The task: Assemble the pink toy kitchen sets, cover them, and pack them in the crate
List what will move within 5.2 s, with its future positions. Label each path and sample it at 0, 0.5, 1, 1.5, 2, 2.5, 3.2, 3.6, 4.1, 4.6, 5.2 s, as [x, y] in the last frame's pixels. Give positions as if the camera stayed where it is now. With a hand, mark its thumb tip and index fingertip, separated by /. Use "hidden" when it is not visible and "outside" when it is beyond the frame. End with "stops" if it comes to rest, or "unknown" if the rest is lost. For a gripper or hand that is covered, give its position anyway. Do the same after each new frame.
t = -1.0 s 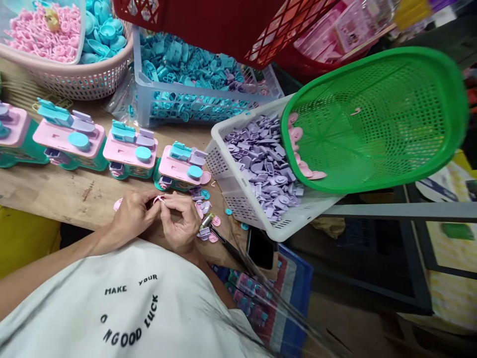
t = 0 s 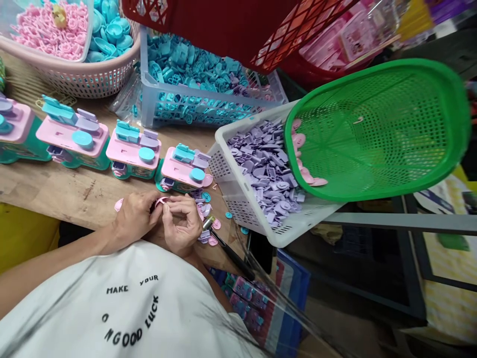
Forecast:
pink oval toy sink: [161, 202] [161, 197] [160, 192] [173, 173] [174, 171] stops
pink oval toy sink: hidden hidden hidden hidden hidden [126, 209] [131, 201] [136, 205] [136, 206] [120, 201] hidden
tiny pink toy faucet: hidden hidden hidden hidden [128, 223] [128, 223] [132, 214] [128, 204] [128, 206] hidden hidden
left hand: [161, 205]/[163, 204] [160, 207]/[161, 208] [170, 199]/[161, 206] [159, 176]/[171, 169] [154, 193]/[168, 178] [124, 210]/[127, 203] [140, 200]/[141, 204] [142, 204]/[137, 207] [138, 205]/[137, 210] [127, 198]/[122, 203] [111, 165]/[122, 155]
right hand: [166, 206]/[167, 212] [162, 205]/[163, 211] [162, 204]/[159, 200] [175, 176]/[174, 174] [173, 182]/[171, 178] [152, 217]/[154, 219] [141, 212]/[141, 209] [145, 206]/[139, 204] [141, 209]/[135, 209] [122, 210]/[121, 201] [119, 162]/[123, 163]

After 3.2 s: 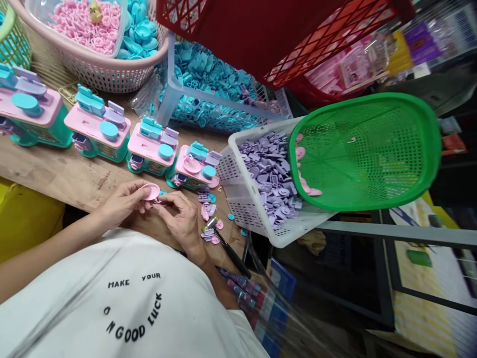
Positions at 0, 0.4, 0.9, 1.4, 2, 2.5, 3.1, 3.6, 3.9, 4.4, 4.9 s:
pink oval toy sink: [151, 191] [153, 196] [152, 197] [140, 191] hidden hidden [143, 143] stops
pink oval toy sink: hidden hidden hidden hidden hidden hidden hidden hidden [143, 195] [138, 183] [144, 187]
tiny pink toy faucet: [156, 202] [157, 191] [154, 193] hidden hidden hidden hidden hidden hidden hidden hidden
tiny pink toy faucet: hidden hidden hidden hidden [151, 206] [151, 206] [151, 206] [156, 199] [159, 194] [151, 188] [147, 183]
left hand: [160, 190]/[156, 196] [159, 196]/[152, 199] [152, 197]/[150, 201] [146, 188]/[138, 193] [132, 156]/[142, 147] [129, 153]/[143, 141] [137, 175]/[146, 161] unknown
right hand: [156, 204]/[155, 201] [162, 198]/[156, 196] [157, 200]/[151, 200] [142, 199]/[141, 190] [140, 153]/[142, 155] [143, 151]/[140, 151] [154, 178]/[148, 169] [152, 209]/[152, 207] [161, 193]/[156, 195] [158, 183]/[155, 185] [150, 187]/[145, 187]

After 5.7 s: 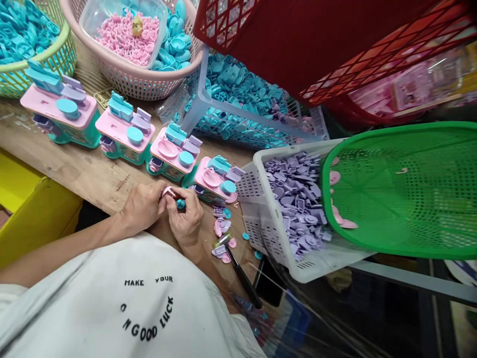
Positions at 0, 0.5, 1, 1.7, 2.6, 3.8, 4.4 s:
pink oval toy sink: [167, 192] [143, 191] [108, 128] hidden [113, 121] stops
pink oval toy sink: [153, 206] [153, 206] [153, 206] [153, 206] [155, 198] [147, 196] [148, 191]
tiny pink toy faucet: hidden hidden hidden hidden [165, 198] [153, 194] [152, 189]
left hand: [162, 194]/[163, 194] [147, 192]/[146, 199] [86, 126]/[104, 118] [100, 136]/[112, 124] [160, 205]/[156, 202] [155, 197]/[153, 198] [152, 191]/[156, 186]
right hand: [170, 196]/[167, 194] [142, 202]/[144, 191] [106, 132]/[115, 138] [107, 137]/[102, 142] [167, 199]/[169, 201] [155, 194]/[153, 195] [157, 192]/[156, 194]

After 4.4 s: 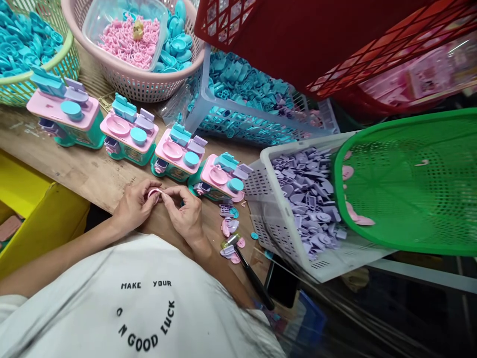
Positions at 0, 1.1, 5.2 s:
pink oval toy sink: [154, 193] [43, 139] hidden
large red plastic basket: [328, 45] [328, 45] outside
left hand: [158, 193]/[161, 188] [31, 132]/[48, 127] [266, 14]/outside
right hand: [163, 194]/[162, 196] [56, 154]/[60, 158] [271, 15]/outside

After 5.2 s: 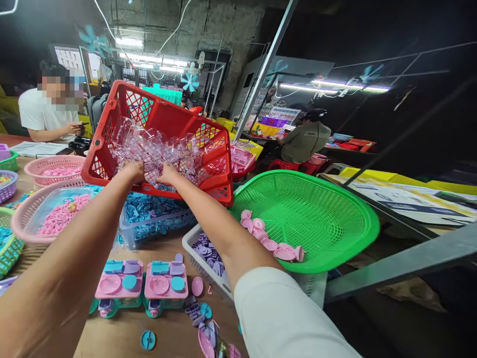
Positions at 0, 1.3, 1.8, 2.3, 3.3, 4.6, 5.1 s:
large red plastic basket: [160, 144] [161, 172] stops
bunch of clear plastic covers: [153, 164] [164, 132] [206, 116] [266, 226] [273, 263] stops
left hand: [151, 185]/[145, 171] [166, 145]/[156, 142] [210, 124]/[181, 119] [260, 251]/[249, 222] outside/[175, 314] outside outside
right hand: [156, 181]/[163, 165] [184, 145]/[185, 144] [228, 123]/[228, 119] [295, 234]/[290, 221] outside/[171, 322] outside outside

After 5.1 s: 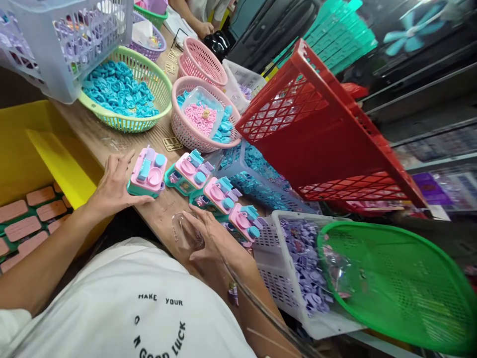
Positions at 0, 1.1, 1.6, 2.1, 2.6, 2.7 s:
pink and teal toy kitchen: [148, 173] [147, 185] stops
clear plastic cover: [188, 232] [158, 189] stops
left hand: [153, 200]/[136, 150] [169, 213]/[157, 170] stops
right hand: [191, 259]/[181, 213] [161, 207]/[145, 161] [160, 211]/[140, 167] [158, 208]/[140, 164] [163, 211]/[144, 165] [162, 211]/[143, 165]

